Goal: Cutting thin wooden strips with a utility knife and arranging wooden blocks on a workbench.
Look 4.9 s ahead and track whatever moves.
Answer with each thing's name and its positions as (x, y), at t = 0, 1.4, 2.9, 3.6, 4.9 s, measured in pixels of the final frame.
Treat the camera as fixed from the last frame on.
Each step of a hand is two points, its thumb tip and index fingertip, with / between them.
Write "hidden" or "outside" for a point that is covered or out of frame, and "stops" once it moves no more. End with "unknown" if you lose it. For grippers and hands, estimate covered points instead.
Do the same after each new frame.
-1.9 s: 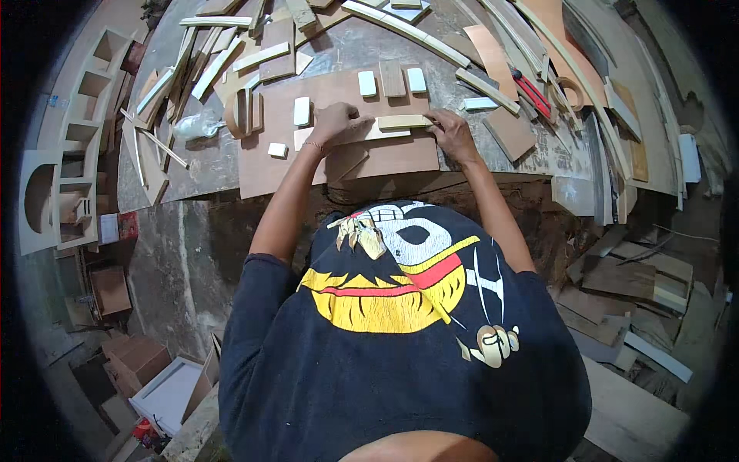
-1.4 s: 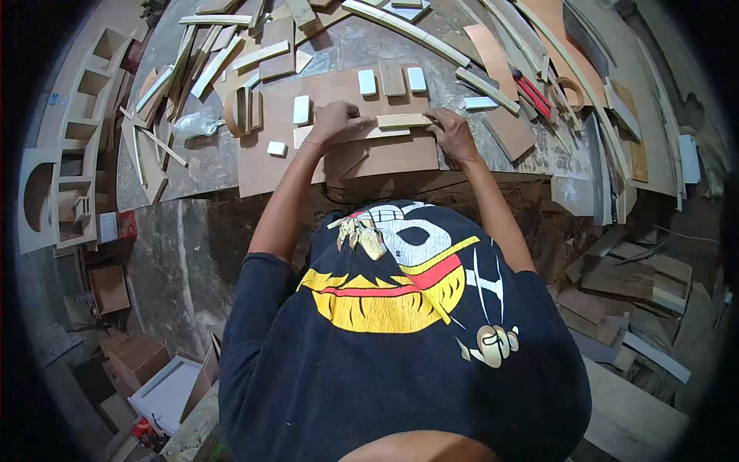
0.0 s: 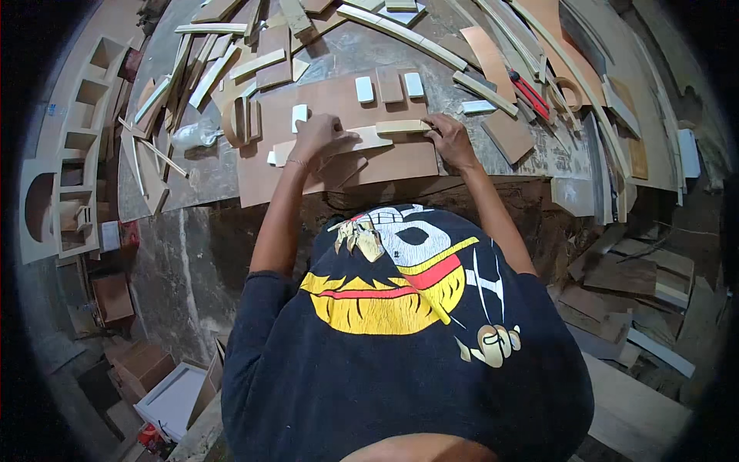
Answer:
flat pale plywood strip: (335, 143) (336, 129) (399, 113) (399, 112) (416, 136)
left hand: (357, 139)/(333, 136) (323, 128)/(317, 136) (379, 105)/(376, 101) (388, 89)/(387, 73) (432, 120)/(425, 117)
right hand: (427, 134)/(425, 121) (431, 107)/(433, 100) (394, 149)/(415, 123) (389, 143)/(410, 114) (457, 148)/(451, 144)

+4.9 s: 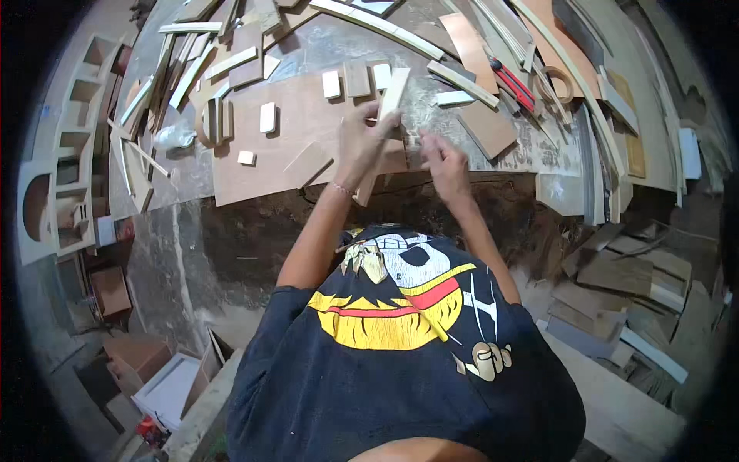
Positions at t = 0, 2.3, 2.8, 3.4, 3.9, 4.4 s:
flat pale plywood strip: (382, 129) (358, 111) stops
left hand: (398, 113)/(393, 108) (354, 96)/(343, 105) stops
right hand: (426, 141)/(423, 137) (356, 62)/(354, 60) stops

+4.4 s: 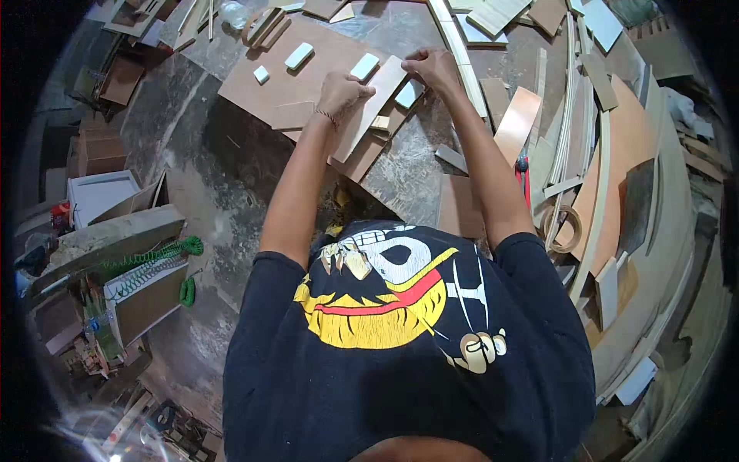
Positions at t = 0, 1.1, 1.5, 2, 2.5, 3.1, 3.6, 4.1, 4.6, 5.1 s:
flat pale plywood strip: (369, 107) (384, 177) (418, 233) (474, 274) (509, 317) (512, 316) (509, 315) (509, 315) (493, 279) (468, 247)
small hand saw with orange blade and black handle: hidden hidden (528, 338) (528, 338) (528, 338) (528, 338) (528, 338) (528, 338) (533, 328) (501, 295)
left hand: (372, 89)/(362, 85) (388, 194)/(389, 189) (417, 246)/(426, 237) (467, 293)/(483, 288) (499, 327)/(514, 325) (503, 326)/(516, 322) (499, 323)/(516, 321) (502, 320)/(515, 318) (485, 286)/(498, 282) (464, 257)/(474, 250)
right hand: (402, 64)/(408, 59) (400, 192)/(402, 184) (434, 238)/(438, 235) (483, 280)/(484, 276) (514, 327)/(517, 321) (513, 326)/(516, 321) (511, 325)/(509, 325) (520, 338)/(526, 337) (520, 339)/(527, 334) (474, 297)/(472, 298)

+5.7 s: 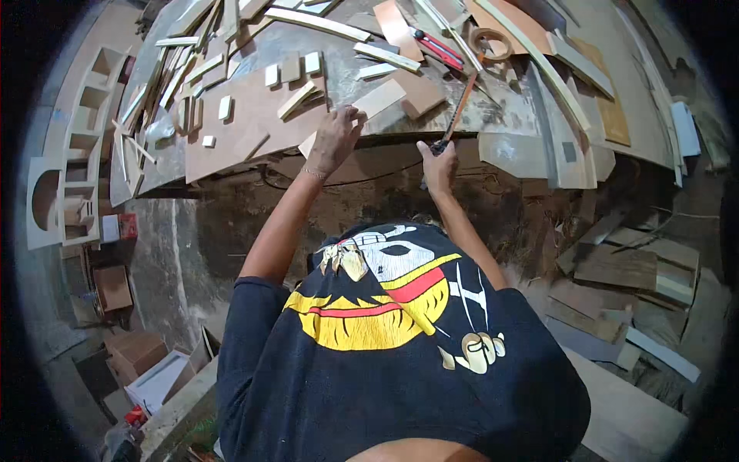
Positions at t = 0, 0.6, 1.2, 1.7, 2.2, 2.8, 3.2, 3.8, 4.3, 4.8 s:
flat pale plywood strip: (353, 114) (333, 124) (338, 127) (393, 111) (410, 108) stops
small hand saw with orange blade and black handle: (455, 120) (398, 67) (391, 71) (447, 108) (437, 134) (428, 131) stops
brown rectangular wooden board: (419, 94) (403, 94) (390, 120) (420, 116) stops
left hand: (360, 125)/(357, 112) (340, 133)/(335, 120) (347, 137)/(344, 123) (400, 120)/(402, 105) (411, 118)/(418, 107) (411, 117)/(415, 104) (412, 115)/(416, 101) (412, 117)/(414, 102) (414, 116)/(417, 100) (412, 114)/(410, 95)
right hand: (424, 138)/(441, 142) (409, 112)/(431, 90) (409, 124)/(415, 85) (444, 143)/(450, 151) (432, 178)/(442, 167) (423, 179)/(439, 155) (420, 182)/(435, 152) (424, 177)/(433, 153) (425, 180)/(435, 155) (419, 182)/(435, 146)

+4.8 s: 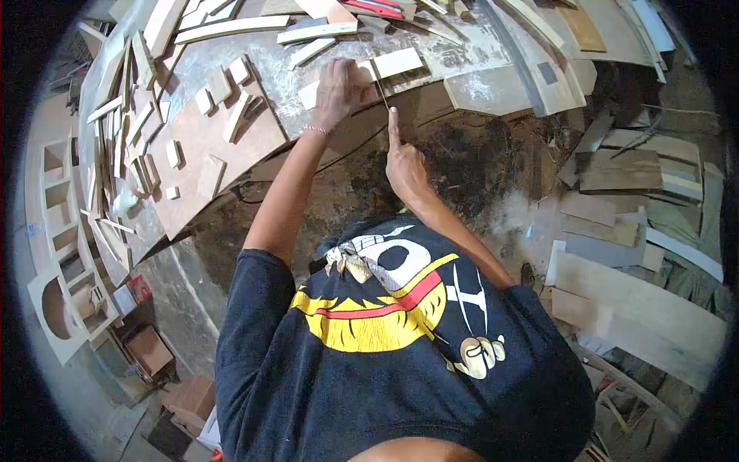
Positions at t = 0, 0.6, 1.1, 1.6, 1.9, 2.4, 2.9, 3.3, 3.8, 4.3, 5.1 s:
flat pale plywood strip: (361, 74) (360, 74) (365, 75) (373, 73) (373, 74) (379, 74) stops
small hand saw with orange blade and black handle: (385, 97) (384, 101) (387, 98) (394, 96) (397, 94) (400, 92) (401, 82) (400, 85) (397, 79) (400, 80) (394, 69)
left hand: (365, 82)/(356, 64) (354, 95)/(350, 64) (367, 85)/(370, 65) (380, 84)/(384, 69) (381, 82)/(386, 70) (378, 83)/(385, 67) (377, 85)/(386, 73) (378, 85)/(388, 74) stops
right hand: (397, 152)/(401, 109) (397, 154)/(400, 110) (395, 154)/(401, 113) (405, 150)/(409, 112) (410, 152)/(414, 111) (413, 155)/(415, 109) (411, 145)/(415, 102) (411, 143)/(412, 99) (413, 139)/(412, 95) (412, 135)/(410, 93) (410, 129)/(409, 88)

